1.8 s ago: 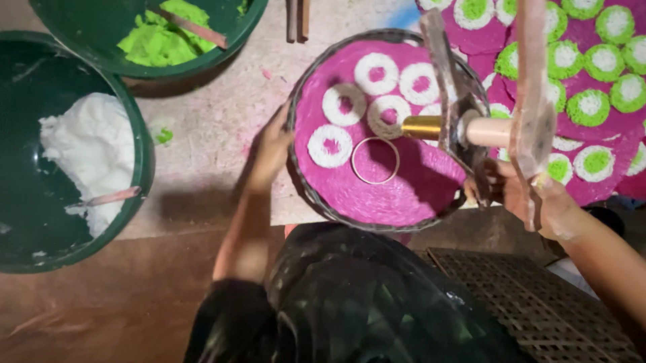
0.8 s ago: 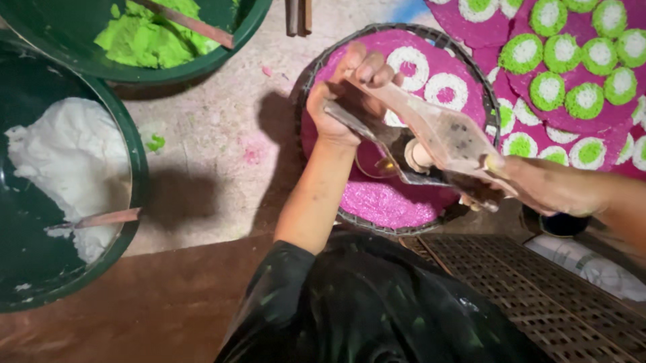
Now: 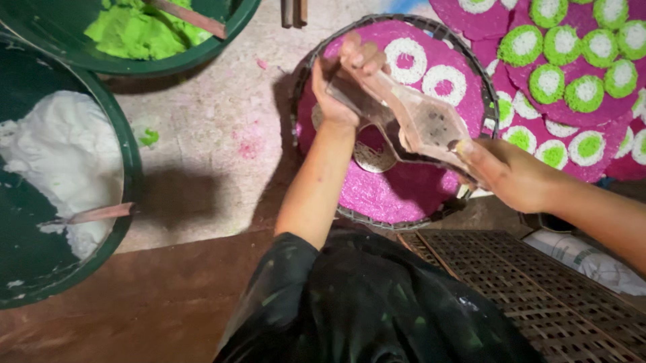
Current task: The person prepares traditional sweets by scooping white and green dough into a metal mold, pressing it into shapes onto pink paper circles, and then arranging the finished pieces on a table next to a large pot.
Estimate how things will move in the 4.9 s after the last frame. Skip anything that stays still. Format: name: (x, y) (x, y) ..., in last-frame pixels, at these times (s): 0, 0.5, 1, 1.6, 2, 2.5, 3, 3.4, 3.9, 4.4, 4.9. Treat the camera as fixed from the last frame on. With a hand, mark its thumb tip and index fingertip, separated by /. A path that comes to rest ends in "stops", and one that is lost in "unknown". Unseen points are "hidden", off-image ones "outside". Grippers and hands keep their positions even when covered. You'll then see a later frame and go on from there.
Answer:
wooden dough press with wide brass barrel: (416, 129) (400, 140) (574, 132) (609, 202) (513, 176) (489, 148) (481, 132) (525, 166) (576, 169) (515, 140) (412, 152)
thin pale ring mold: (376, 151) (376, 151) (381, 150) (428, 167) (445, 158) (445, 158) (445, 158) (445, 158) (438, 162) (351, 187) (339, 178)
left hand: (316, 59)/(344, 61) (306, 72)/(330, 71) (384, 182)/(377, 116) (423, 193)/(435, 132) (451, 59)/(484, 70) (402, 60)/(417, 79) (399, 41)/(412, 59) (443, 96)/(463, 102) (422, 193)/(423, 123) (355, 212)/(334, 149) (252, 138)/(310, 86)
right hand: (460, 142)/(459, 172) (445, 155)/(441, 191) (612, 176)/(538, 181) outside/(551, 219) (533, 199)/(501, 220) (512, 170)/(495, 198) (500, 154)/(489, 177) (553, 193)/(550, 217) (619, 218)/(538, 210) (568, 177)/(493, 177) (460, 149)/(441, 191)

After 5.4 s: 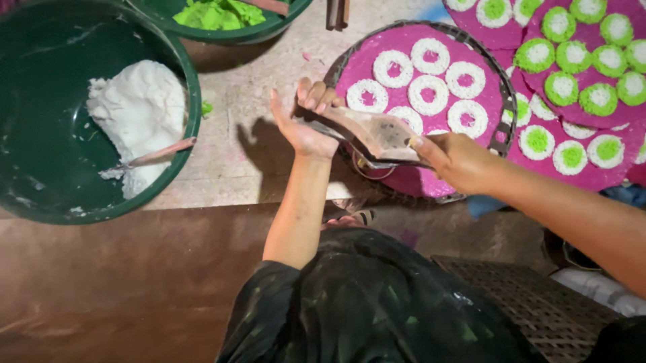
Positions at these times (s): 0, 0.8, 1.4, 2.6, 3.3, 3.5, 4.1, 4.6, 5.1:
wooden dough press with wide brass barrel: (378, 136) (384, 135) (508, 119) outside outside stops
wooden dough press with narrow brass barrel and green dough: (337, 14) (337, 14) (337, 14) (337, 14) outside outside (399, 48) (398, 38) (429, 16)
thin pale ring mold: (374, 159) (374, 159) (370, 156) (286, 137) (286, 141) (281, 141) stops
left hand: (272, 91)/(301, 102) (284, 87)/(305, 102) (383, 179)/(352, 125) (310, 146)/(264, 125) (294, 141)/(261, 117) (321, 65)/(300, 27) outside/(339, 18) outside/(353, 4) (340, 92)/(357, 62)
right hand: (415, 142)/(430, 167) (410, 144)/(417, 159) (555, 158)/(498, 167) outside outside (432, 1)/(420, 25) (420, 67)/(426, 77) (423, 56)/(423, 71) (455, 41)/(444, 70)

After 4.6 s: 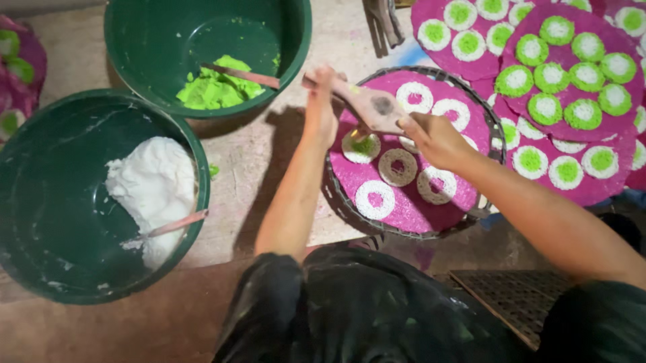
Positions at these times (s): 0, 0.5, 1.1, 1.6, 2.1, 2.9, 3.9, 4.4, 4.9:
wooden dough press with narrow brass barrel and green dough: (376, 108) (402, 88) (331, 289) (62, 235) outside outside outside outside outside
flat wooden dough spatula: (243, 76) (243, 76) (243, 76) (243, 76) (216, 72) (137, 1) (183, 58) (166, 60) (141, 63)
left hand: (322, 75)/(335, 77) (332, 149)/(345, 123) (344, 305)/(341, 279) (70, 246)/(80, 206) (85, 88)/(91, 86) (60, 95)/(67, 89) (55, 35)/(51, 27) (53, 26)/outside (87, 56)/outside
right hand: (401, 121)/(404, 129) (428, 105)/(424, 126) (389, 278)/(377, 215) (244, 210)/(256, 197) (185, 71)/(178, 32) (129, 17)/outside (196, 62)/(162, 47) (176, 96)/(180, 96) (182, 73)/(178, 76)

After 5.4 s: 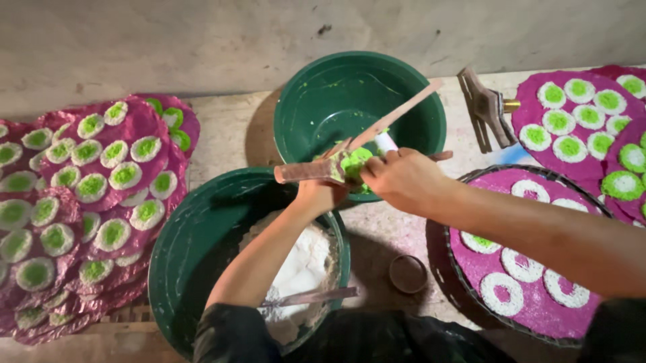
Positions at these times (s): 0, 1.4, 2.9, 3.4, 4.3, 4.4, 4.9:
wooden dough press with narrow brass barrel and green dough: (348, 161) (352, 151) (450, 181) (568, 255) (609, 313) (621, 322) (577, 316)
left hand: (359, 173)/(355, 140) (362, 166)/(360, 133) (418, 201)/(425, 164) (525, 257)/(522, 230) (584, 353)/(593, 285) (550, 303)/(593, 245) (488, 233)/(504, 247)
right hand: (383, 177)/(378, 169) (388, 161)/(384, 154) outside outside outside/(618, 331) outside/(635, 360) (618, 348)/outside

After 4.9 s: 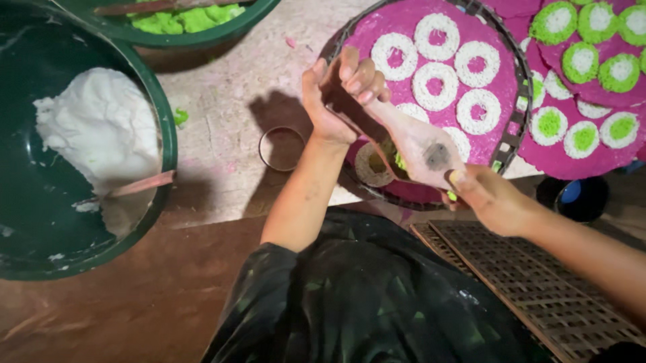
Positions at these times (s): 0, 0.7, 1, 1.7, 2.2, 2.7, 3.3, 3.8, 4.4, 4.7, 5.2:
wooden dough press with narrow brass barrel and green dough: (419, 153) (460, 136) (447, 122) (441, 60) (404, 51) (468, 81) (458, 87) (520, 143) (546, 124) (536, 107) (534, 84)
left hand: (318, 64)/(340, 81) (351, 36)/(381, 49) (357, 22)/(378, 40) outside outside outside outside (461, 36)/(471, 57) outside/(509, 18) outside/(491, 17) outside
right hand: (455, 176)/(446, 200) (508, 155)/(482, 178) (480, 141)/(470, 168) (487, 82)/(492, 122) (439, 70)/(447, 106) (502, 101)/(500, 142) (484, 104)/(476, 135) (542, 168)/(533, 200) (574, 155)/(536, 181) (562, 134)/(548, 157) (560, 106)/(537, 143)

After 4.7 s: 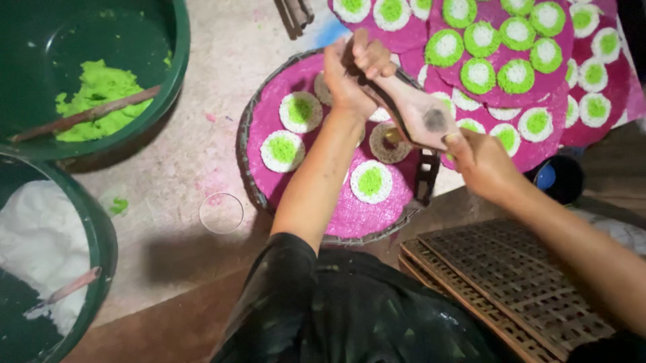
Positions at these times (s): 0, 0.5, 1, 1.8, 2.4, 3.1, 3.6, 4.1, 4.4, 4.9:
wooden dough press with narrow brass barrel and green dough: (421, 118) (411, 100) (387, 86) (342, 57) (357, 45) (438, 58) (489, 96) (493, 99) (488, 92) outside
thin pale ring mold: (221, 213) (221, 213) (221, 213) (221, 213) (221, 213) (221, 213) (221, 213) (221, 213) (221, 213) (225, 200)
left hand: (341, 35)/(355, 54) (323, 18)/(347, 28) (312, 19)/(328, 37) outside/(273, 12) (273, 9)/(319, 28) (338, 70)/(336, 63) (324, 101)/(335, 77) (331, 100)/(336, 73) (327, 99)/(322, 58) (243, 205)/(228, 187)
right hand: (452, 135)/(454, 155) (442, 112)/(441, 145) (413, 98)/(418, 114) (371, 67)/(379, 84) (390, 57)/(391, 61) (457, 102)/(431, 119) (502, 135)/(466, 135) (503, 138)/(468, 140) (498, 131)/(464, 139) (287, 37)/(296, 37)

